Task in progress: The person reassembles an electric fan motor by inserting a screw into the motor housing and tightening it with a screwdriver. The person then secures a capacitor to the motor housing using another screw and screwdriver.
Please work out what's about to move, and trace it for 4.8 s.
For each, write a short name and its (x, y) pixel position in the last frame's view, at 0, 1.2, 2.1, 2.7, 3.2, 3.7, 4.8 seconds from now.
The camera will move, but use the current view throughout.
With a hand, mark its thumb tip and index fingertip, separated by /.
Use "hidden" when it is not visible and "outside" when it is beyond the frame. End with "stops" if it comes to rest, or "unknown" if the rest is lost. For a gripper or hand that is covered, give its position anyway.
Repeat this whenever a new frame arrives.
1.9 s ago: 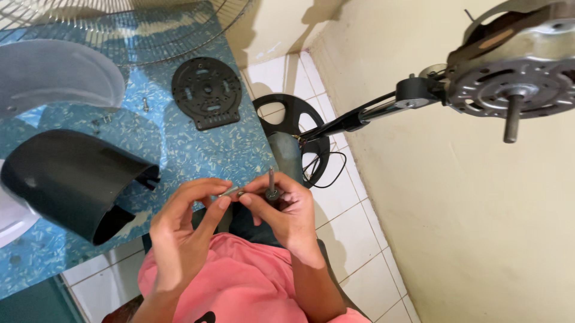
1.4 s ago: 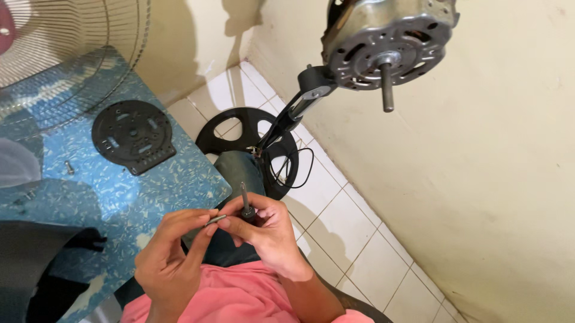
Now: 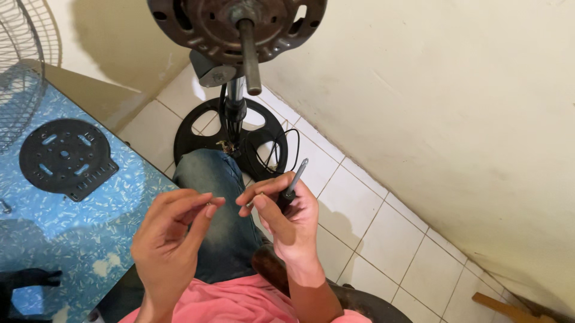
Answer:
black-handled screwdriver: (289, 191) (340, 148) (317, 90) (314, 85) (291, 58) (291, 58) (299, 68)
long silver screw: (253, 201) (302, 124) (271, 62) hidden hidden hidden hidden
left hand: (210, 210)/(207, 196) (242, 113)/(242, 102) (233, 122)/(224, 118) (224, 112)/(212, 112) (225, 103)/(214, 97) (226, 108)/(216, 102) (217, 86)/(211, 93)
right hand: (258, 197)/(264, 192) (307, 145)/(306, 133) (277, 80)/(282, 76) (270, 71)/(279, 70) (266, 60)/(273, 27) (268, 58)/(271, 24) (269, 63)/(278, 37)

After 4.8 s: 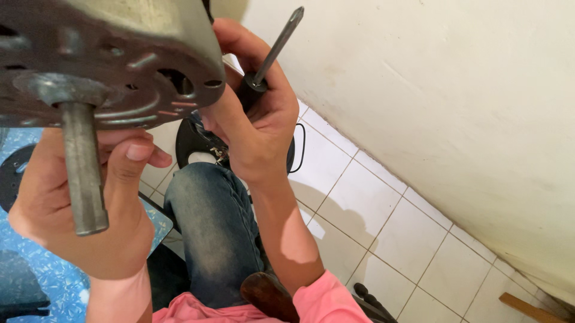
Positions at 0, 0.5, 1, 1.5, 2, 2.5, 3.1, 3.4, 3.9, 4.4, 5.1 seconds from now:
black-handled screwdriver: (256, 83) (284, 112) (275, 163) (264, 143) (258, 107) (207, 31) (208, 24) (206, 25) (210, 29) (204, 26) (232, 56)
small metal nut: hidden (201, 153) (229, 170) (216, 159) (213, 114) hidden hidden hidden hidden hidden hidden
metal fan motor: (106, 61) (106, 61) (106, 61) (106, 61) (106, 61) (106, 61) (106, 61) (106, 61) (59, 43) (60, 47) (61, 48)
left hand: (135, 130)/(129, 139) (210, 159)/(171, 147) (231, 173)/(187, 156) (211, 167)/(181, 151) (196, 154)/(173, 139) (211, 142)/(157, 108) (210, 137)/(157, 102) (209, 138)/(163, 108) (213, 136)/(169, 104) (215, 131)/(177, 105) (186, 149)/(174, 132)
right hand: (210, 84)/(223, 46) (249, 110)/(243, 90) (251, 168)/(235, 155) (228, 161)/(230, 159) (229, 111)/(216, 110) (177, 27)/(154, 26) (179, 31)/(185, 50) (181, 30)/(183, 52) (183, 35)/(183, 53) (181, 27)/(178, 41) (205, 60)/(211, 68)

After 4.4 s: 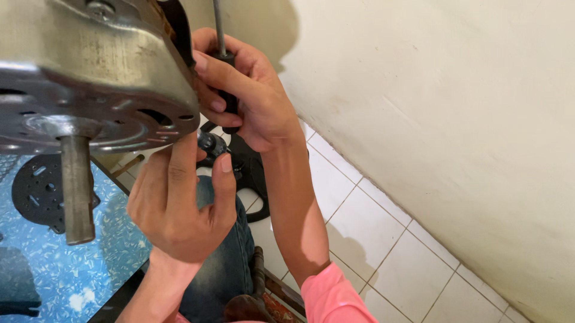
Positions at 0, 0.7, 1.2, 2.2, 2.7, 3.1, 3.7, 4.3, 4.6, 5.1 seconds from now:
black-handled screwdriver: (223, 57) (244, 83) (260, 103) (254, 126) (254, 125) (252, 126) (257, 129) (253, 132) (253, 134) (248, 144)
metal fan motor: (97, 72) (101, 72) (111, 81) (108, 97) (106, 95) (103, 95) (104, 92) (100, 87) stops
left hand: (222, 149)/(191, 124) (194, 164)/(185, 147) (186, 155)/(171, 158) (146, 165)/(151, 157) (149, 160)/(152, 154) (152, 160)/(149, 154) (153, 163)/(155, 157) stops
right hand: (202, 57)/(199, 68) (220, 86)/(225, 92) (222, 112)/(231, 116) (199, 141)/(211, 145) (207, 141)/(206, 132) (216, 138)/(211, 126) (208, 137)/(212, 135) (204, 136)/(209, 134) (207, 137)/(210, 133) (206, 140)/(204, 134)

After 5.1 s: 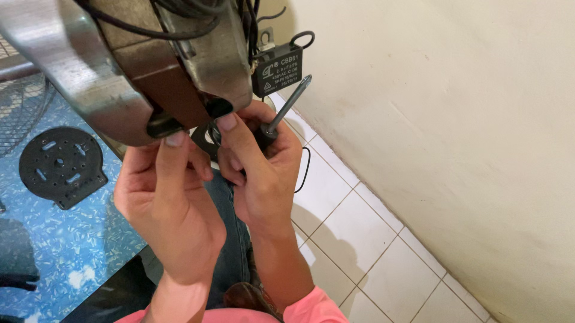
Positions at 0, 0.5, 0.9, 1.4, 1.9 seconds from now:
right hand: (229, 121)/(228, 115) (236, 122)/(238, 122) (235, 118)/(242, 127) (229, 120)/(234, 124) (233, 120)/(236, 122)

